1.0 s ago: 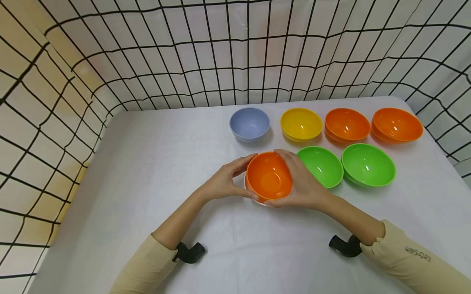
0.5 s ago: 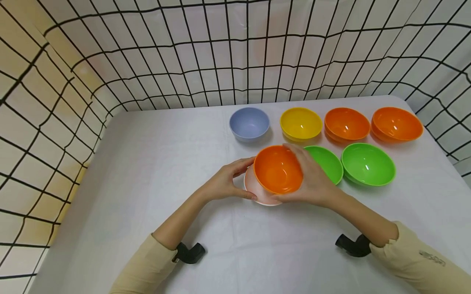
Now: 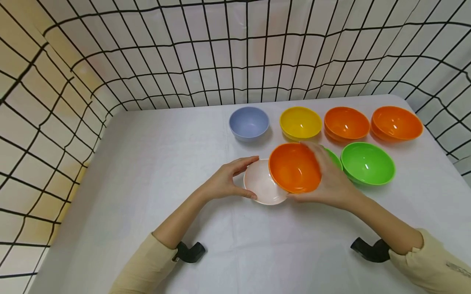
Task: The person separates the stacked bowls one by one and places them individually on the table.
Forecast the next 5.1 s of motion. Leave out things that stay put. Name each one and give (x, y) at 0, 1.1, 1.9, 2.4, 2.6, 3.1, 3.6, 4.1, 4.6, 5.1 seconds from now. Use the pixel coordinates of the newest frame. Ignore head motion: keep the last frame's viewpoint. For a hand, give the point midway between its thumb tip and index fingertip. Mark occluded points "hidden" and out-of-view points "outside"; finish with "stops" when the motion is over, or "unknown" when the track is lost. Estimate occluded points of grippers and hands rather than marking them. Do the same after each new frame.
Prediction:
orange plastic bowl: (295, 169) (360, 166) (410, 160) (433, 156) (436, 158) (429, 163) (423, 164) stops
right hand: (297, 169) (362, 164) (413, 158) (438, 154) (443, 156) (434, 163) (429, 163) (441, 162) (438, 151) (391, 141)

